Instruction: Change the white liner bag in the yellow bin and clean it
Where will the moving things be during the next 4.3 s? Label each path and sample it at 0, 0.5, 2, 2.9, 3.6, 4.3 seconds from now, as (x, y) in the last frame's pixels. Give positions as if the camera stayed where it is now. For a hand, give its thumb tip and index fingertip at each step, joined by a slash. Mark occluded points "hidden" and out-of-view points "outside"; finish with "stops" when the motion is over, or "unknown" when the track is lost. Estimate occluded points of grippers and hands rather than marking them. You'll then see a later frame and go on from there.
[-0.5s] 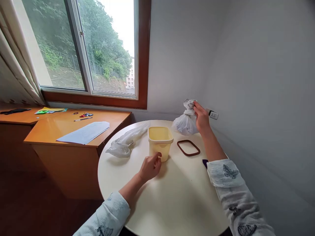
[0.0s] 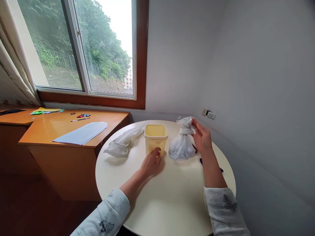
white liner bag with paper scraps: (183, 142) (177, 163) (174, 172) (174, 171) (172, 174) (170, 170)
left hand: (160, 157)/(162, 151) (166, 149)/(166, 150) (164, 158)/(163, 157) (167, 164)/(165, 159) (160, 155)/(155, 159) (156, 152)/(156, 150)
right hand: (198, 124)/(193, 119) (181, 139)/(177, 140) (167, 161)/(165, 157) (173, 159)/(173, 158) (164, 162)/(163, 161) (165, 163)/(165, 149)

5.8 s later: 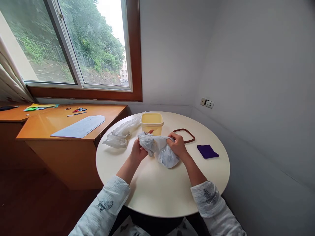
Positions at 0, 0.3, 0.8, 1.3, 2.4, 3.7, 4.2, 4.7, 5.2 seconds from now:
white liner bag with paper scraps: (162, 150) (163, 144) (159, 137) (161, 135) (176, 130) (160, 128) (158, 142) (162, 150) (160, 140)
left hand: (148, 135)/(151, 130) (142, 131)/(146, 128) (122, 114)/(125, 109) (130, 105)/(134, 96) (163, 111)/(166, 94) (134, 88)/(134, 86) (146, 106)/(144, 108) (149, 157)/(137, 165) (132, 123)/(129, 125)
right hand: (169, 140)/(169, 142) (174, 137)/(175, 140) (173, 141)/(176, 142) (176, 134)/(175, 128) (181, 81)/(181, 87) (204, 84)/(202, 79) (166, 130)/(165, 136) (187, 146)/(186, 137) (192, 131)/(188, 123)

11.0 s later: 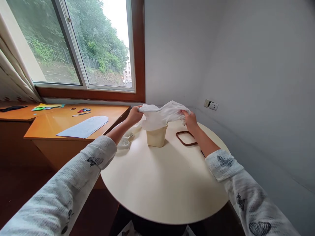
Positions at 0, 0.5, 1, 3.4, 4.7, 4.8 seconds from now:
yellow plastic bin: (157, 134) (157, 134) (157, 134) (158, 111) stops
white liner bag with paper scraps: (160, 116) (159, 124) (158, 134) (158, 120) stops
right hand: (182, 110)/(181, 111) (192, 120)/(195, 122) (184, 131)/(178, 127) (165, 114)/(164, 115) unknown

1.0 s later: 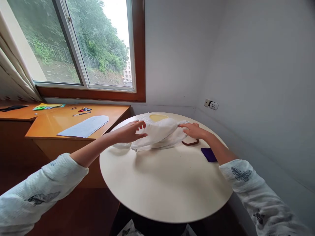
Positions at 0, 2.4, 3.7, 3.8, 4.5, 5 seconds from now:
yellow plastic bin: (157, 128) (158, 116) (159, 114) (159, 114) (158, 112) (159, 105)
white liner bag with paper scraps: (158, 134) (158, 119) (159, 118) (158, 117) (159, 116) (160, 111)
left hand: (147, 136)/(146, 130) (152, 105)/(151, 105) (154, 115)/(154, 114) (152, 114)/(152, 112) (158, 115)/(154, 112) (149, 103)/(150, 103)
right hand: (185, 131)/(178, 127) (166, 113)/(165, 115) unknown

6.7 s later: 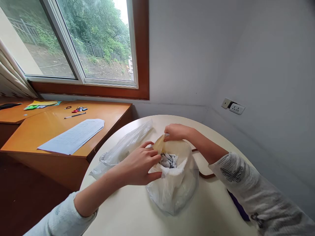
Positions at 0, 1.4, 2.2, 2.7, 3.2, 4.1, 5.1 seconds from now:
yellow plastic bin: (171, 167) (171, 174) (172, 169) (171, 168) (171, 169) (172, 172) (172, 167)
left hand: (163, 174)/(158, 171) (168, 185)/(155, 156) (166, 186)/(163, 170) (165, 187)/(163, 172) (162, 187)/(162, 164) (160, 156)/(161, 164) unknown
right hand: (165, 141)/(169, 140) (195, 150)/(191, 141) (174, 182)/(181, 157) (174, 180)/(181, 157) unknown

